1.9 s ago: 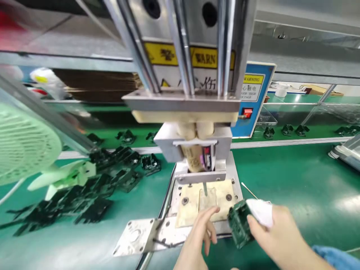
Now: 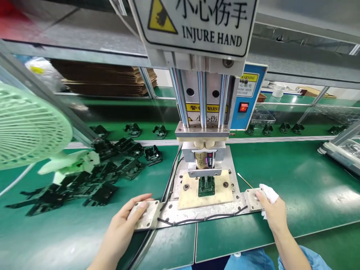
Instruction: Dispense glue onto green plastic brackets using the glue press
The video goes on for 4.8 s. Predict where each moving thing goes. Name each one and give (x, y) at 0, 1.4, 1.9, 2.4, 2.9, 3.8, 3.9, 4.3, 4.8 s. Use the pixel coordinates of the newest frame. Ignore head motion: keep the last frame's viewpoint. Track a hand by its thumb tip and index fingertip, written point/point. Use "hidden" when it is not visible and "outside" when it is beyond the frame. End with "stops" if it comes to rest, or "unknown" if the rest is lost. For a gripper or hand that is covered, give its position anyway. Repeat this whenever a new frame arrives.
white wiping cloth: (269, 196) hidden (266, 192) (271, 195) (274, 192) (274, 193) (274, 193) (273, 193) outside
green plastic bracket: (206, 186) (206, 186) (206, 186) (206, 186) (206, 186) (206, 186) (208, 184) (205, 208) (221, 259)
left hand: (149, 199)/(151, 197) (144, 205)/(151, 196) (143, 205)/(143, 197) (150, 205)/(147, 198) (156, 206)/(151, 197) (205, 197)/(197, 171) (209, 193)/(204, 173) (210, 196)/(205, 199) outside/(217, 240)

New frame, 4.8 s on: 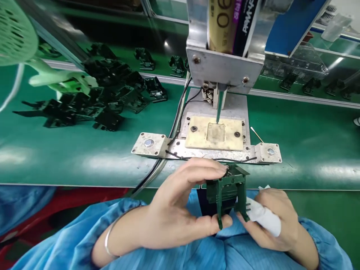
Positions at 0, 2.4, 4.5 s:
white wiping cloth: (263, 216) (260, 142) (278, 188)
green plastic bracket: hidden (239, 150) (215, 130)
left hand: (226, 218)/(228, 177) (238, 172)/(224, 138) (166, 145)/(160, 145)
right hand: (244, 210)/(249, 218) (257, 137)/(252, 145) (294, 158)/(281, 182)

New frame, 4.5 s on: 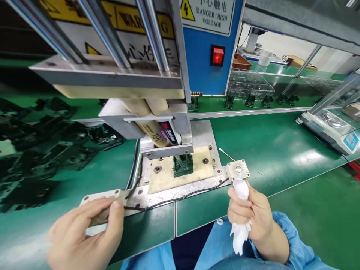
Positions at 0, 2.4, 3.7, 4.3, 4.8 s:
white wiping cloth: (241, 214) hidden (215, 190) (220, 189) (191, 264)
green plastic bracket: (183, 164) (183, 164) (183, 164) (173, 215) (177, 232)
left hand: (123, 202)/(115, 205) (181, 197)/(185, 204) (182, 178)/(171, 151) (173, 185)/(185, 205) unknown

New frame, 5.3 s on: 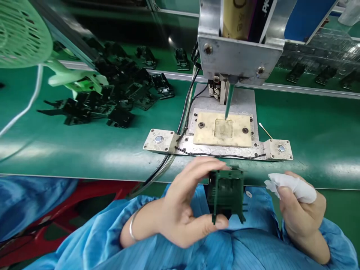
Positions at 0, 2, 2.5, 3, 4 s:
white wiping cloth: (292, 187) (289, 64) (278, 99) (257, 164) (289, 146)
green plastic bracket: hidden hidden hidden (235, 162) (222, 126)
right hand: (274, 194)/(269, 200) (278, 68)/(285, 67) unknown

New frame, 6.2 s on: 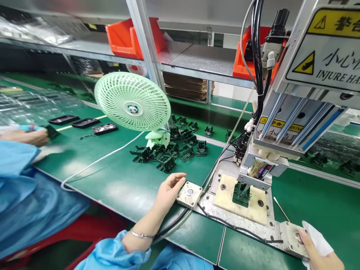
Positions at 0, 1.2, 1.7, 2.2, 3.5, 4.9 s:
white wiping cloth: (317, 240) (323, 241) (323, 242) (323, 242) outside (294, 154)
green plastic bracket: (242, 194) (242, 194) (242, 194) (242, 194) (244, 254) hidden
left hand: (188, 178)/(186, 177) (186, 179)/(186, 176) (185, 179)/(186, 176) (226, 194)/(223, 170) outside/(256, 235) unknown
right hand: (299, 230)/(303, 231) (303, 230)/(308, 226) (303, 230)/(308, 226) (302, 231)/(308, 228) outside (288, 157)/(289, 159)

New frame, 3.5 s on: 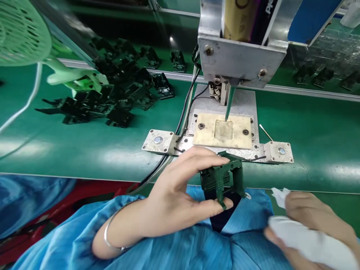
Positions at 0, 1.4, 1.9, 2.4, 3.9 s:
white wiping cloth: (307, 238) (287, 71) (283, 93) (277, 125) (296, 149)
green plastic bracket: hidden hidden hidden (257, 137) (223, 129)
right hand: (265, 210)/(270, 226) (279, 78)/(280, 81) unknown

